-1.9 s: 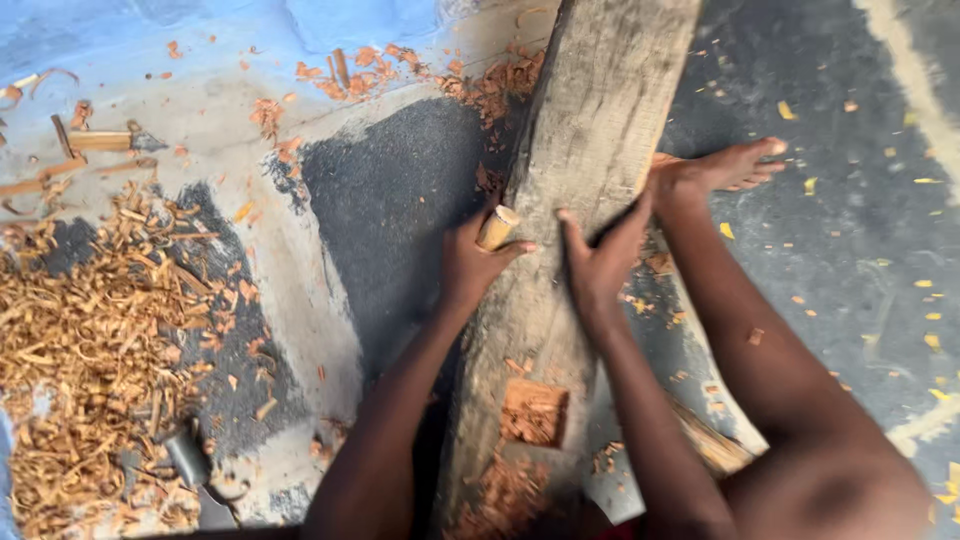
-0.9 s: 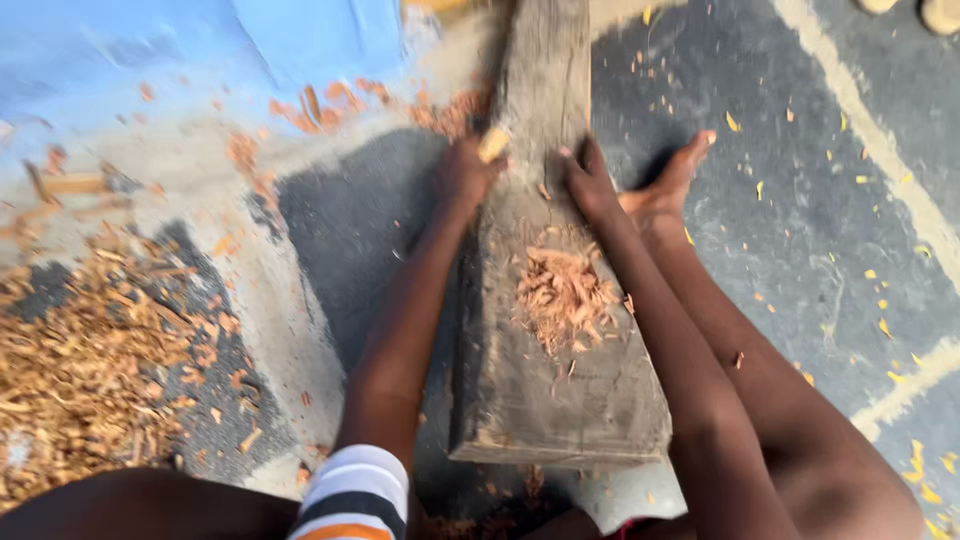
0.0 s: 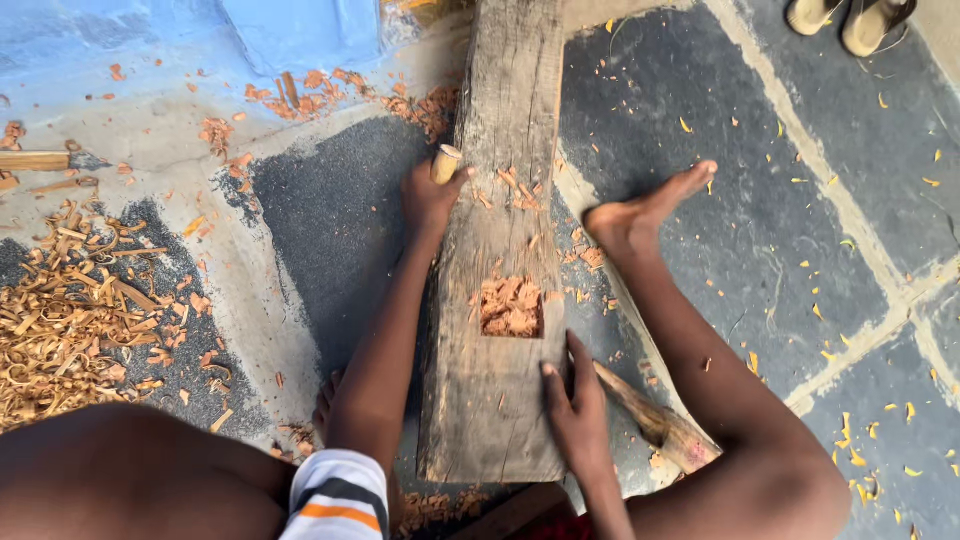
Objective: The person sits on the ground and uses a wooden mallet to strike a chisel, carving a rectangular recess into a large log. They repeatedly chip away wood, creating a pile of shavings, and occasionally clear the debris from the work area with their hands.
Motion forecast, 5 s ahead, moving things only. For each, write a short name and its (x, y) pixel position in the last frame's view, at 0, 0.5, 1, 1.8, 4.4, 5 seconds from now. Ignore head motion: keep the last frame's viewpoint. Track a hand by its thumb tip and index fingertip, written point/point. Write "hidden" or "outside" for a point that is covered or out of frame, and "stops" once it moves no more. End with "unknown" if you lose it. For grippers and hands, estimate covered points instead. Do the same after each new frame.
large wooden log with a square recess: (501, 225) (492, 256) (495, 255) (497, 242) (547, 270) (562, 284)
wooden-handled chisel with a blue band: (442, 170) (436, 191) (443, 194) (277, 258) (306, 260) (306, 260)
left hand: (478, 165)/(450, 169) (472, 187)/(447, 160) (467, 193)/(448, 190) (333, 228)/(292, 194) (671, 191)/(668, 139) (510, 243)/(505, 217)
right hand: (550, 368)/(571, 335) (517, 380)/(537, 353) (517, 375)/(530, 361) (517, 368)/(528, 356) (619, 410)/(616, 405) (550, 387)/(606, 364)

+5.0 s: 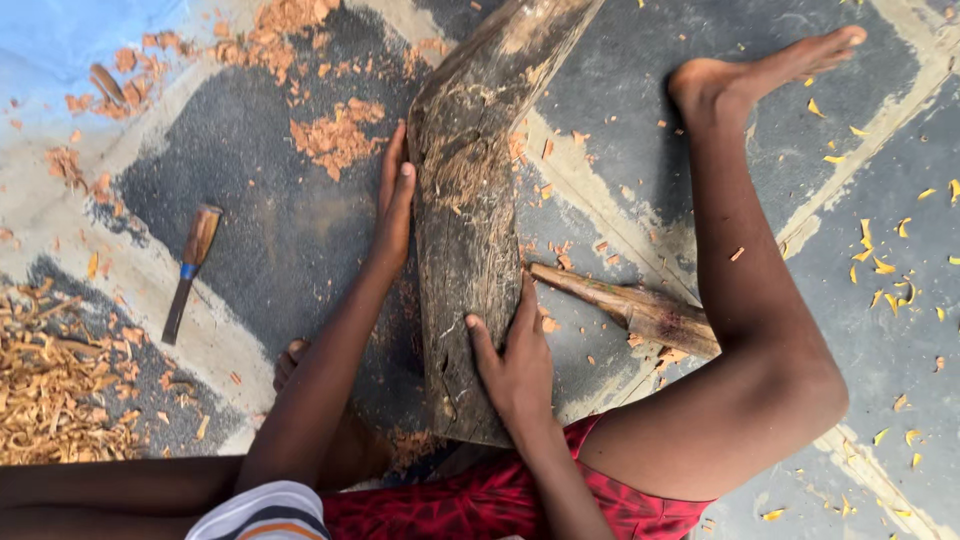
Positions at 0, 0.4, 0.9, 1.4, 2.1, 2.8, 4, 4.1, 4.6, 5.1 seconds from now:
large wooden log with a square recess: (468, 195) (470, 184) (475, 169) (501, 171) (557, 213) (598, 223) (527, 175) (514, 172) (439, 167) (445, 184)
left hand: (404, 167)/(398, 135) (405, 193)/(418, 189) (408, 152)/(448, 165) (424, 141)/(435, 176) (494, 132)/(452, 158) (553, 149)/(495, 158) (450, 146)/(443, 161) (437, 150)/(440, 171) (480, 137)/(445, 88) (499, 194)/(450, 102)
right hand: (471, 315)/(532, 269) (478, 303)/(530, 265) (414, 313)/(484, 233) (459, 324)/(528, 251) (531, 353)/(612, 268) (583, 360)/(649, 281) (501, 330)/(573, 265) (484, 327)/(555, 262) (429, 299)/(453, 242) (495, 305)/(478, 306)

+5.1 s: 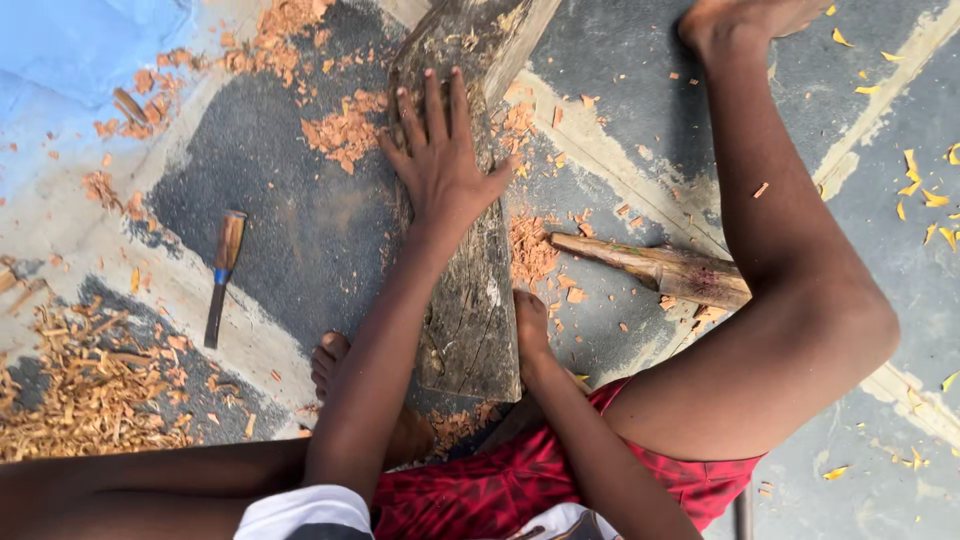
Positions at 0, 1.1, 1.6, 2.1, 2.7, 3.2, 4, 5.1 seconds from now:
large wooden log with a square recess: (458, 165) (398, 140) (413, 130) (417, 136) (423, 125) (421, 127) (424, 115) (426, 113)
left hand: (512, 167)/(453, 78) (394, 79)/(364, 15) (391, 62)/(358, 29) (384, 75)/(356, 46) (394, 62)/(357, 31) (393, 64)/(359, 34) (398, 62)/(363, 28) (404, 47)/(373, 15)
right hand: (519, 283)/(503, 287) (453, 264)/(400, 273) (494, 237)/(472, 251) (502, 207)/(502, 181) (471, 189)/(446, 179) (501, 139)/(491, 135) (457, 176)/(445, 163) (526, 158)/(546, 117)

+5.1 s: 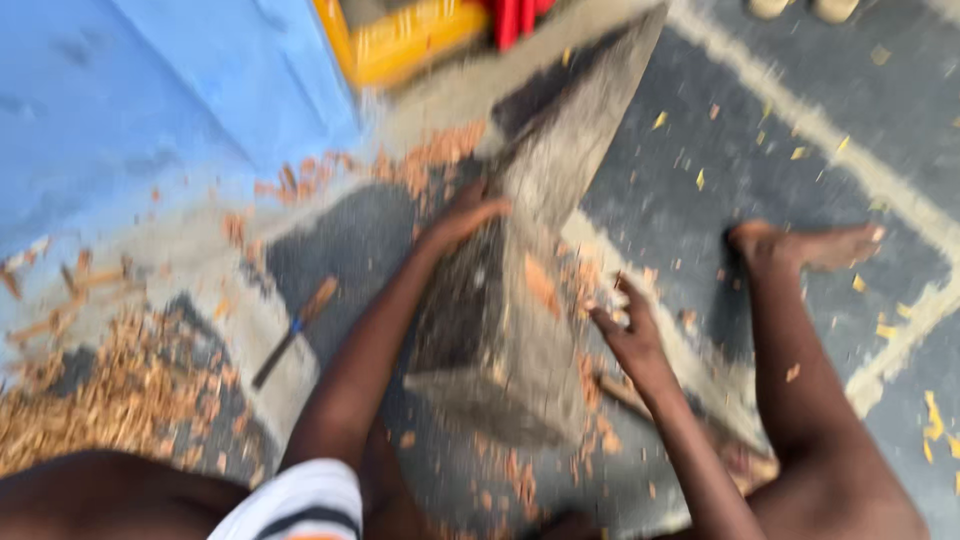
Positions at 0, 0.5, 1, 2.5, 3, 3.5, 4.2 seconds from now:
large wooden log with a square recess: (518, 247) (532, 244) (521, 248) (475, 267) (472, 266) (482, 295) (485, 292)
left hand: (523, 199)/(498, 172) (572, 231)/(524, 182) (509, 264)/(512, 223) (396, 201)/(386, 189) (407, 87)/(407, 75) (404, 120)/(401, 103) (326, 245)/(309, 238)
right hand: (594, 304)/(614, 277) (581, 332)/(548, 333) (559, 351)/(525, 346) (546, 293)/(554, 275) (524, 297)/(530, 282) (530, 347)/(538, 322) (613, 395)/(619, 379)

